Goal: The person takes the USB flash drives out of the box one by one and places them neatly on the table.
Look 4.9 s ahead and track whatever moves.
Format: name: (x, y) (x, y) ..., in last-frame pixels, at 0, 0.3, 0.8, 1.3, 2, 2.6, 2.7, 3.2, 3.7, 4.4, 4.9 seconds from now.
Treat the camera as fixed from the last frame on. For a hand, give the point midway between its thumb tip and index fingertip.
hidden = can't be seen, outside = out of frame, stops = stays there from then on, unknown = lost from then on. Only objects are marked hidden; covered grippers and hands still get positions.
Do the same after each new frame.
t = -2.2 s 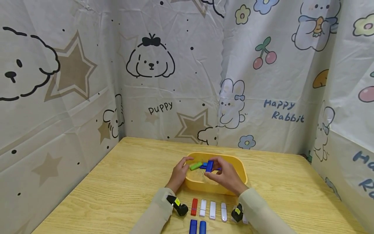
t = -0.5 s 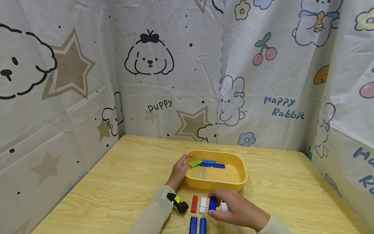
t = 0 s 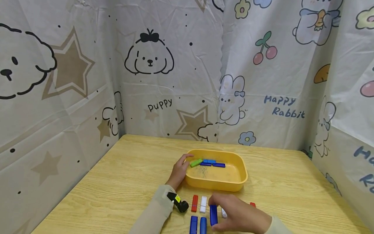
dark blue USB flash drive: (213, 215) (215, 222) (214, 226) stops
right hand: (204, 212) (205, 220) (203, 226) (203, 226) (204, 226) (205, 180) (207, 173) (207, 161) (206, 165) (210, 167) (209, 158)

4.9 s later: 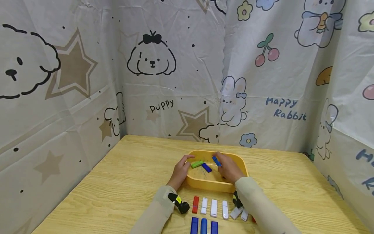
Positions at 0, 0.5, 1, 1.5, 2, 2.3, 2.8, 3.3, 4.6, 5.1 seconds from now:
light blue USB flash drive: (217, 161) (218, 161) (221, 178) (224, 199) (226, 217) (226, 225) (228, 231) stops
right hand: (210, 160) (212, 161) (216, 177) (218, 197) (219, 213) (218, 221) (219, 227) (219, 227) (220, 222) (224, 187)

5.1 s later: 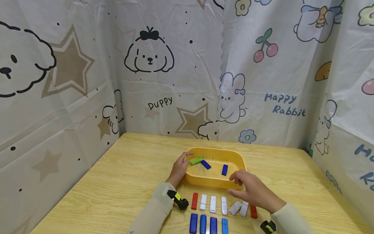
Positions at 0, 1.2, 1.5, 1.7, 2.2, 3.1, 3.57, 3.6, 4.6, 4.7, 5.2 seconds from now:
dark blue USB flash drive: (224, 170) (225, 170) (225, 170) (224, 171) (224, 171) (222, 169) (224, 167) (224, 168) (235, 210) (236, 216) (237, 225)
right hand: (223, 184) (219, 169) (219, 169) (218, 172) (218, 172) (217, 169) (219, 168) (219, 168) (229, 208) (231, 213) (227, 223)

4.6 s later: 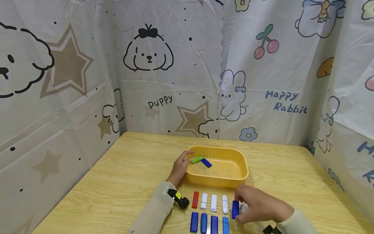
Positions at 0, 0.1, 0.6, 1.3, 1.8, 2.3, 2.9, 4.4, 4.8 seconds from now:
dark blue USB flash drive: (236, 209) (236, 215) (237, 224) stops
right hand: (230, 207) (231, 212) (228, 221) (228, 224) (230, 225) (229, 221) (216, 179) (203, 165) (204, 165)

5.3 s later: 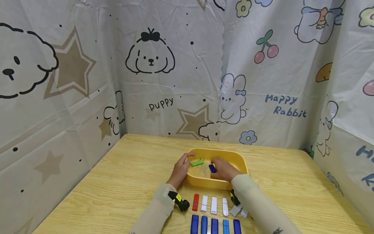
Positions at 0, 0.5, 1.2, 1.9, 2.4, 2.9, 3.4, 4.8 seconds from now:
dark blue USB flash drive: (212, 168) (212, 170) (211, 168) (219, 164) (229, 175) (240, 205) (248, 228) (248, 229)
right hand: (206, 168) (206, 170) (206, 170) (213, 165) (223, 175) (233, 203) (237, 226) (238, 227)

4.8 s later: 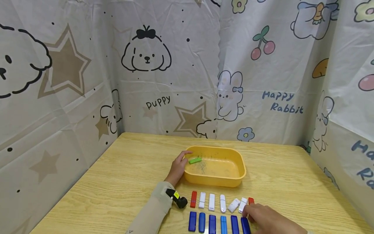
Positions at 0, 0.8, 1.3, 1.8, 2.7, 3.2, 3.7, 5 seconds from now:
green USB flash drive: (195, 160) (195, 160) (195, 160) (195, 160) (194, 161) (196, 164) (197, 166) (225, 177)
right hand: (235, 223) (234, 216) (218, 178) (202, 163) (190, 161) (189, 166) (190, 167) (218, 179)

